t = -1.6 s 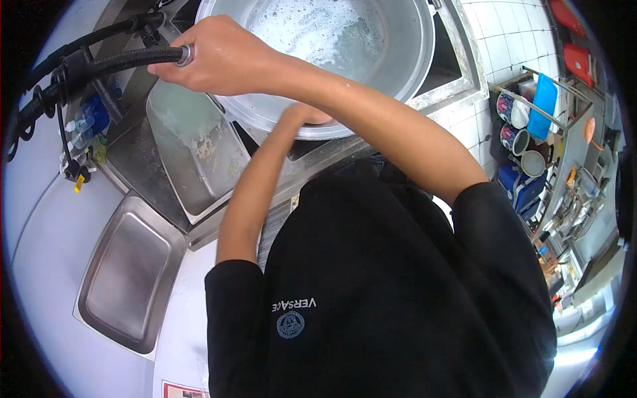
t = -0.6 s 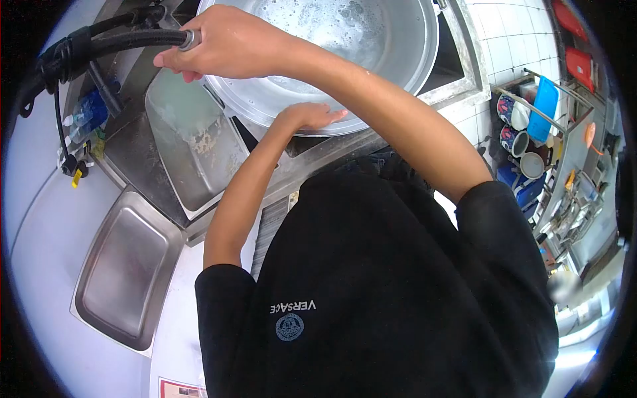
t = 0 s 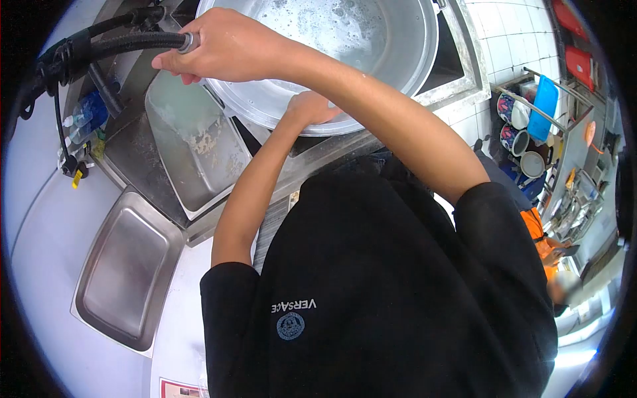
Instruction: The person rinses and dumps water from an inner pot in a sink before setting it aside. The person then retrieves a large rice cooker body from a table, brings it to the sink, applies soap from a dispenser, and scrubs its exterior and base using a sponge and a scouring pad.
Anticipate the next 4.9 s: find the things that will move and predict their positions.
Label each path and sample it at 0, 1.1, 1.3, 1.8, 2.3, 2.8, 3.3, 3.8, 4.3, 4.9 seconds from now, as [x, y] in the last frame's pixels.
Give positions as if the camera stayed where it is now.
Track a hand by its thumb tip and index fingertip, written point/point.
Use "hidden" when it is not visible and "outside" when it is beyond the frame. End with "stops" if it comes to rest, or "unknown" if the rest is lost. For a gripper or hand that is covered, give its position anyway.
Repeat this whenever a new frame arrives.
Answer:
left hand: [343, 107]/[340, 88] [345, 111]/[342, 90] [318, 116]/[314, 106] [300, 109]/[302, 114] [285, 97]/[281, 95] [312, 113]/[301, 110] [279, 102]/[271, 75] [276, 77]/[277, 63] [274, 77]/[274, 66] [276, 63]/[274, 46]

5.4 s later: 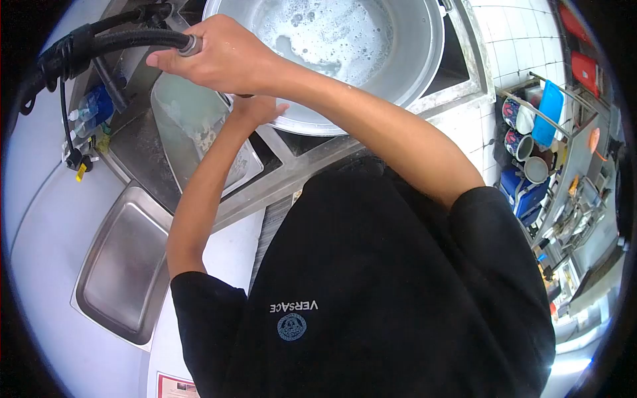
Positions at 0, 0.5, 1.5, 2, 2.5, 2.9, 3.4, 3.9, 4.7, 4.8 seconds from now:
black spray nozzle on spring hose: [223, 68] [224, 64] hidden hidden hidden outside outside outside outside outside
left hand: [287, 93]/[278, 83] [291, 102]/[275, 73] [256, 93]/[240, 64] unknown
right hand: [153, 69]/[198, 69] [153, 73]/[183, 73] unknown

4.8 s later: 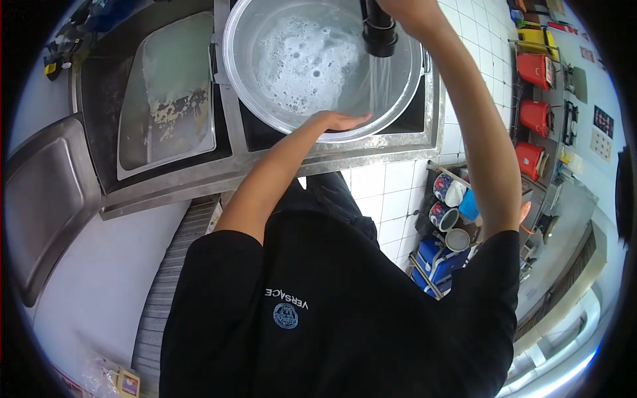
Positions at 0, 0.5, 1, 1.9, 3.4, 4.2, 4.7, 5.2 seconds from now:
large aluminum inner pot: [322, 58] [322, 58] [322, 58] [322, 58] [324, 49] [401, 40] [434, 55] [430, 54]
black spray nozzle on spring hose: [378, 28] [361, 22] [360, 15] outside outside stops
left hand: [374, 120]/[356, 113] [391, 126]/[367, 108] [389, 121]/[363, 111] [255, 98]/[241, 70] [211, 44]/[209, 62] [251, 31]/[241, 56] [316, 52]/[326, 65] [333, 68]/[345, 79]
right hand: outside outside outside outside [423, 52]/[428, 55] [538, 36]/[529, 37] unknown

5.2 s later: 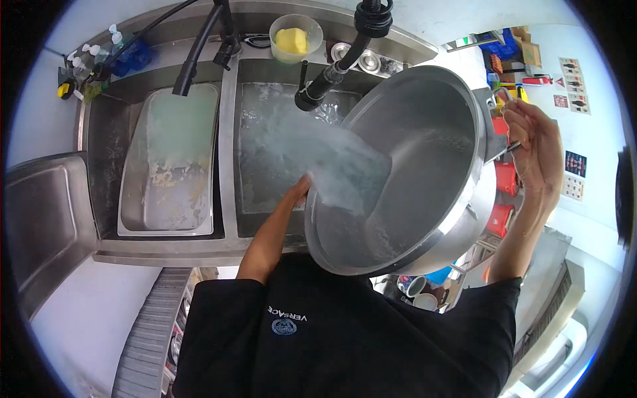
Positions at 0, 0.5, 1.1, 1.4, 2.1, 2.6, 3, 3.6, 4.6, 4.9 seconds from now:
large aluminum inner pot: [400, 173] [408, 174] [368, 169] [374, 164] [337, 156] [323, 154] [319, 153] [323, 154] stops
black spray nozzle on spring hose: [316, 92] [316, 92] [316, 92] [316, 92] [316, 92] [316, 92] [316, 92] [307, 96] [363, 96] [352, 93]
left hand: [318, 167]/[327, 175] [332, 167]/[348, 177] [263, 138]/[259, 142] [266, 143]/[259, 152] [249, 147]/[227, 163] [245, 147]/[224, 145] [241, 147]/[210, 139] [241, 147]/[211, 139] [248, 161]/[229, 141] [251, 177]/[238, 154]
right hand: [524, 101]/[504, 91] [501, 44]/[500, 43] [518, 138]/[502, 127] [500, 153]/[490, 149] [432, 146]/[426, 159] [399, 151]/[410, 158] [398, 152]/[412, 158] [303, 90]/[298, 73] [344, 83]/[356, 83] [337, 84]/[347, 84]

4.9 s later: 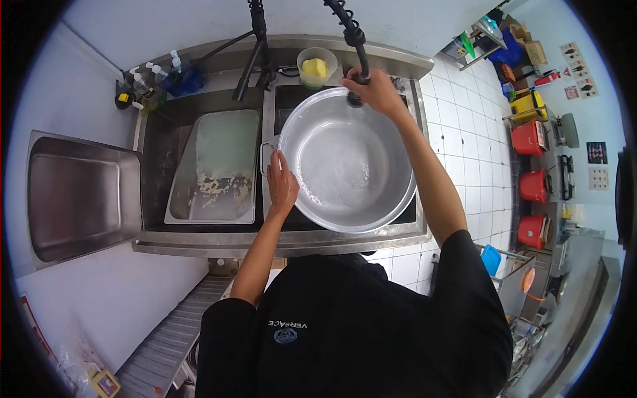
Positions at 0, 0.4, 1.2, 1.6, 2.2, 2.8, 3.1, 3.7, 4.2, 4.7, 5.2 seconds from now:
black spray nozzle on spring hose: [357, 93] [342, 121] [328, 136] [320, 143] [356, 121] [325, 101] [335, 94] [347, 89] [351, 89] [338, 101] [338, 101]
left hand: [289, 172]/[278, 151] [287, 184]/[280, 162] [292, 177]/[284, 157] [295, 203]/[289, 190] [333, 234]/[336, 230] [336, 225]/[334, 224] [311, 207]/[299, 196] [301, 185]/[293, 165] [310, 158]/[303, 145] [280, 140]/[265, 137] [272, 149]/[261, 159]
right hand: [343, 84]/[351, 85] [324, 108]/[332, 112] [311, 121]/[319, 126] [308, 125]/[315, 129] [340, 114]/[351, 113] [310, 96]/[318, 96] [317, 88]/[326, 83] [325, 87]/[332, 81] [334, 85]/[343, 81] [400, 126]/[407, 117] [422, 155]/[427, 158]

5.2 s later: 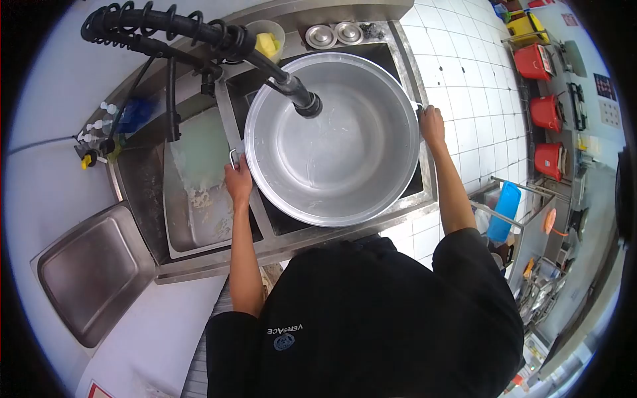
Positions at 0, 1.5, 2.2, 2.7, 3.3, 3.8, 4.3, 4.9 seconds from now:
large aluminum inner pot: [332, 139] [418, 177] [389, 270] [419, 244] [490, 291] [508, 281] [508, 227] [480, 144]
left hand: [243, 155]/[237, 168] [321, 163]/[348, 160] unknown

